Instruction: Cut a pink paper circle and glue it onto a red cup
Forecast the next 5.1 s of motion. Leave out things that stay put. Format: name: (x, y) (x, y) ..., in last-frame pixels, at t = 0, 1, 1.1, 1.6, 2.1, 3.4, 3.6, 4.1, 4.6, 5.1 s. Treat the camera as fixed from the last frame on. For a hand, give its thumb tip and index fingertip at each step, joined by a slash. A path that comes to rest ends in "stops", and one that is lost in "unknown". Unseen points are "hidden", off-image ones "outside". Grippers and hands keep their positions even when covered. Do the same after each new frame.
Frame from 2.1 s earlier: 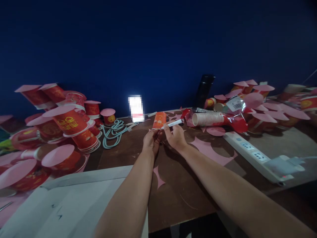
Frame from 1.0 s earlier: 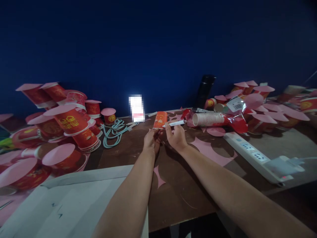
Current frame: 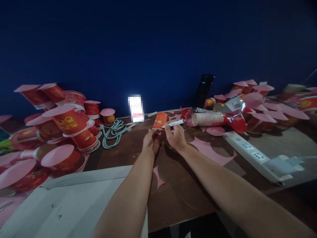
white marker pen: (175, 123) (172, 127) (172, 127) (175, 127) hidden (170, 128) stops
left hand: (156, 130)/(156, 129) (154, 127)/(153, 127) (155, 127)/(153, 127) (159, 127)/(159, 127) (157, 127)/(157, 126) (158, 127)/(157, 127) (159, 127)/(158, 127) (161, 127)/(161, 127) (162, 128)/(162, 127) (163, 130)/(164, 130)

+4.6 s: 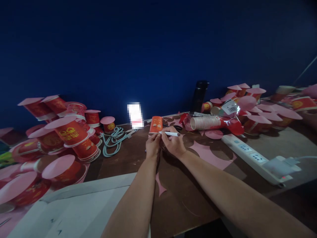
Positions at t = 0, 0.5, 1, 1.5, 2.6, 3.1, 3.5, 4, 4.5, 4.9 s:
red paper cup with gold print: (156, 125) (157, 125) (158, 125) (158, 125) (162, 124) (157, 123) (164, 125) (168, 127) (163, 126) (155, 123)
white marker pen: (170, 134) (171, 134) (170, 135) (170, 134) (175, 132) (174, 129) (178, 127) (178, 128) (176, 127) (171, 131)
left hand: (161, 134)/(161, 133) (162, 136)/(163, 135) (161, 137)/(165, 136) (161, 136)/(165, 136) (167, 134)/(168, 134) (154, 132)/(154, 131) unknown
right hand: (163, 132)/(163, 132) (163, 133)/(163, 132) (163, 133)/(162, 132) (163, 133)/(163, 132) (165, 130)/(168, 130) (167, 127)/(168, 128) (171, 122)/(171, 120) (172, 122)/(169, 123) (169, 123)/(167, 122) (167, 128)/(166, 122)

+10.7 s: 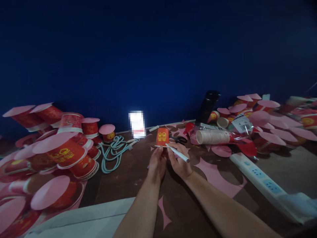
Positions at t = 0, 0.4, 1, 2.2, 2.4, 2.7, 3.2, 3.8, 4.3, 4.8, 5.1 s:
red paper cup with gold print: (162, 137) (161, 137) (173, 144) (160, 149) (160, 149) (159, 148) (155, 145) stops
white marker pen: (179, 153) (181, 152) (187, 143) (176, 158) (175, 159) (170, 158) (170, 152) (170, 152) (169, 153) stops
left hand: (163, 147)/(163, 145) (160, 146)/(160, 145) (170, 151)/(170, 148) (157, 150)/(160, 145) (155, 149)/(160, 144) (152, 148)/(161, 144) (154, 146)/(159, 143) stops
right hand: (170, 150)/(168, 145) (175, 145)/(174, 139) (182, 137)/(177, 135) (170, 152)/(168, 142) (168, 154)/(166, 144) (165, 153)/(163, 143) (163, 147)/(162, 142) (163, 147)/(163, 143) (160, 148)/(160, 146) stops

